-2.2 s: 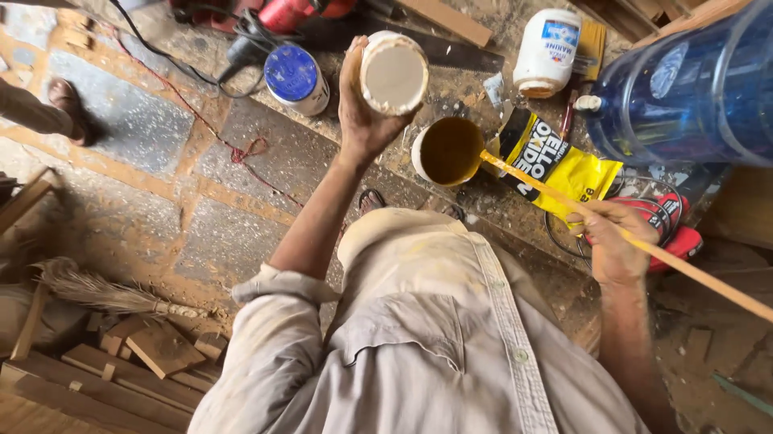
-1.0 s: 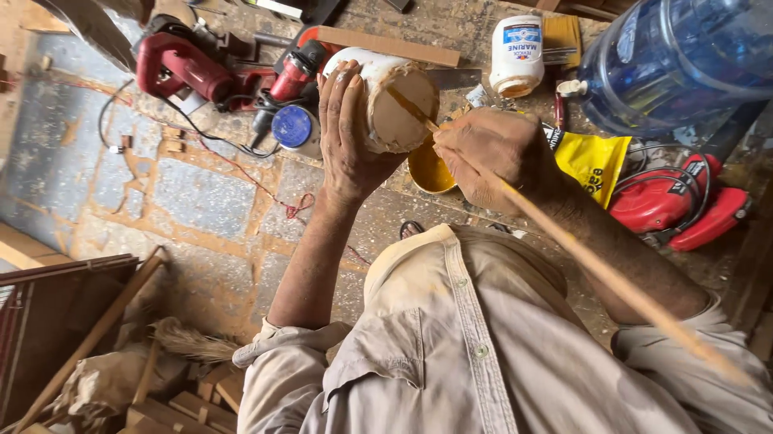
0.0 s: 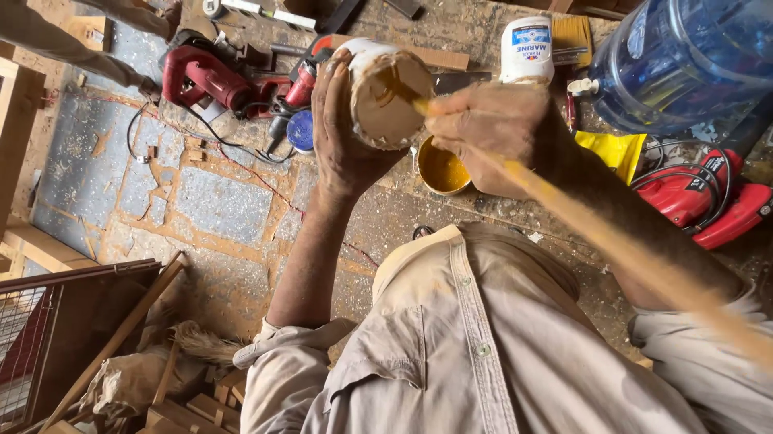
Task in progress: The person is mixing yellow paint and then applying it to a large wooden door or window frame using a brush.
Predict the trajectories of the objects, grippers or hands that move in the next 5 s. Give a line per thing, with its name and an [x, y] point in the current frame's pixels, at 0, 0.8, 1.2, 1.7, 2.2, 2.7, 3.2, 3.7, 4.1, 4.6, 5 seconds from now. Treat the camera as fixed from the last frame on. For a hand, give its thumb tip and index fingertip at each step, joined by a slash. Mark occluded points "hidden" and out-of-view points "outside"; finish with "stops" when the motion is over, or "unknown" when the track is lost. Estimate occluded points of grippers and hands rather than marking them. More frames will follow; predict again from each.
open white jar of pale paste: [384, 92] [367, 82] [361, 67] [327, 72] [386, 128] [402, 136] [374, 124] [402, 105] [384, 82] [397, 81] [392, 93]
long wooden stirring stick: [568, 215] [575, 209] [586, 170] [589, 130] [595, 198] [631, 194] [541, 134] [532, 239] [572, 166] [507, 223] [576, 153]
left hand: [421, 124]/[341, 73] [415, 114]/[337, 81] [413, 107]/[356, 75] [357, 92]/[286, 53] [413, 140]/[355, 120] [423, 150]/[368, 123] [419, 152]/[346, 123] [440, 136]/[371, 98] [442, 121]/[377, 86] [432, 122]/[364, 60] [420, 129]/[379, 79]
right hand: [445, 152]/[433, 141] [443, 111]/[450, 109] [451, 119]/[447, 123] [572, 111]/[566, 106] [540, 188]/[536, 178] [558, 179]/[550, 180] [591, 145]/[600, 122] [436, 152]/[444, 149] [464, 122]/[465, 130] [433, 129]/[431, 122] [474, 121]/[470, 120]

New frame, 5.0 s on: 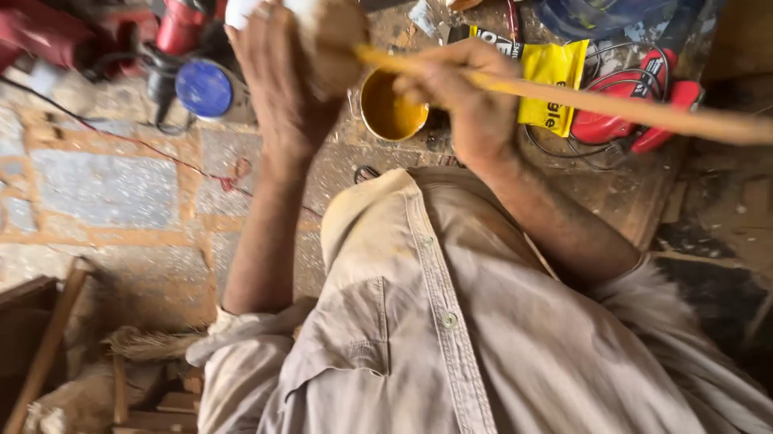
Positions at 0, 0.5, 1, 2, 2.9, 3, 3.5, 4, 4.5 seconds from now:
open white jar of pale paste: [312, 36] [292, 69] [289, 79] stops
long wooden stirring stick: [556, 96] [481, 117] [494, 55] [492, 79] [507, 56] [509, 43] [480, 32] [451, 73] [437, 81]
white tub of yellow paint: [394, 104] [394, 104] [376, 109] [380, 117] [377, 122] [384, 127] [389, 128] [384, 137] [382, 136]
left hand: [355, 77]/[292, 19] [324, 89]/[255, 64] [367, 126]/[358, 119] [378, 129]/[368, 124] [384, 131]/[378, 132] [380, 128]/[371, 130] [378, 122]/[370, 123] [373, 127]/[374, 131] [369, 129]/[371, 134]
right hand: [431, 68]/[426, 67] [418, 106]/[421, 101] [421, 85]/[431, 82] [421, 116]/[424, 117] [432, 101]/[437, 106] [432, 74]/[433, 74] [419, 65]/[421, 65] [396, 97]/[394, 95] [391, 120]/[395, 118]

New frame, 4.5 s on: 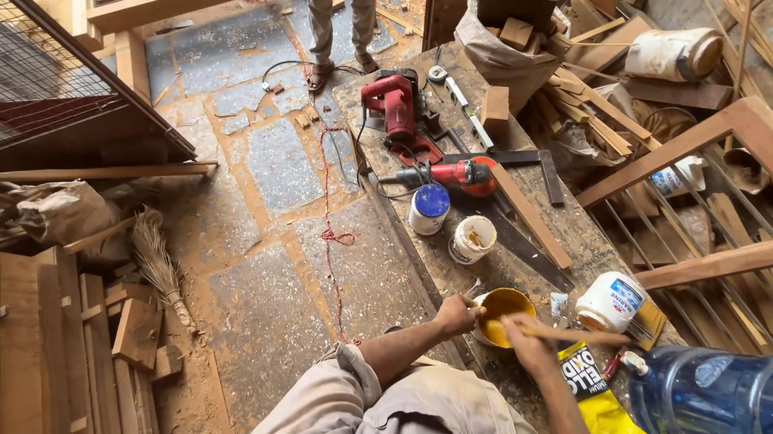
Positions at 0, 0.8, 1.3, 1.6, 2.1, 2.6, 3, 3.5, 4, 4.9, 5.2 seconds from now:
long wooden stirring stick: [558, 333] [562, 335] [571, 345] [569, 334] [585, 339] [603, 352] [583, 345] [600, 340] [597, 365] [583, 346] [571, 336]
right hand: [509, 318]/[509, 321] [520, 315]/[517, 316] [517, 332]/[517, 335] [524, 310]/[524, 313] [523, 324]/[521, 330] [534, 336]/[532, 339] [523, 331]/[522, 337] [544, 322]/[541, 325] [544, 332]/[540, 333] [524, 331]/[522, 336] [525, 311]/[520, 316]

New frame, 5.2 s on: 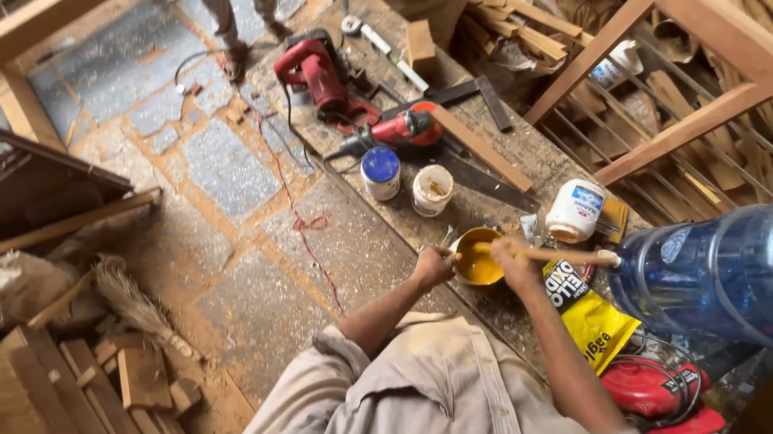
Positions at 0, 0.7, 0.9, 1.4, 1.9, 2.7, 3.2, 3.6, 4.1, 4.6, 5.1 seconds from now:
long wooden stirring stick: [546, 254] [568, 259] [549, 267] [565, 267] [589, 267] [565, 259] [544, 238] [569, 236] [569, 243] [553, 234] [549, 240]
right hand: [498, 244]/[495, 250] [518, 247]/[516, 249] [492, 264]/[493, 271] [512, 269]/[509, 271] [521, 246]/[520, 257] [512, 242]/[511, 244] [496, 231]/[494, 235] [511, 232]/[510, 237] [511, 233]/[510, 244] [500, 232]/[498, 234] [496, 237]/[494, 240]

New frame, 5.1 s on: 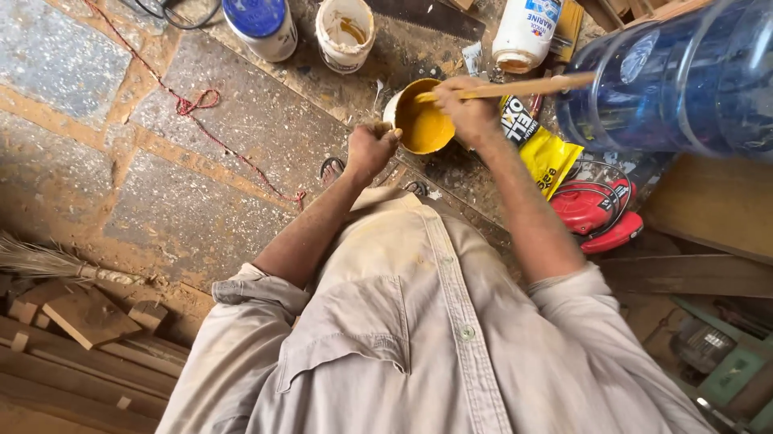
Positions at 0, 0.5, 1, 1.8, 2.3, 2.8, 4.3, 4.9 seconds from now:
long wooden stirring stick: [505, 88] [527, 101] [529, 92] [534, 103] [515, 100] [525, 94] [517, 80] [505, 101]
right hand: [440, 96]/[438, 100] [465, 100]/[462, 107] [457, 97]/[454, 100] [462, 100]/[462, 104] [446, 97]/[444, 99] [447, 113]/[447, 121] [451, 88]/[452, 96] [439, 115]/[439, 123]

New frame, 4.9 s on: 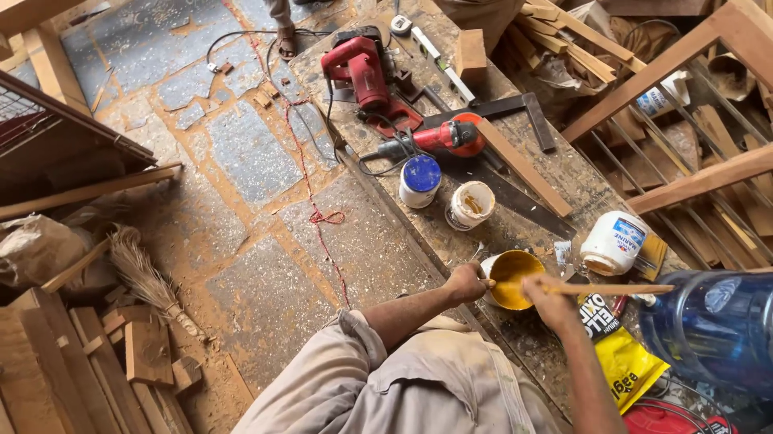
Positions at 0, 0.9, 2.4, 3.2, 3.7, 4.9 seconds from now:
long wooden stirring stick: [592, 288] [587, 303] [597, 298] [594, 271] [594, 274] [597, 299]
right hand: [530, 281]/[528, 287] [525, 291]/[525, 300] [543, 273]/[539, 276] [538, 255]/[538, 259] [533, 255]/[531, 258] [534, 272]/[531, 277]

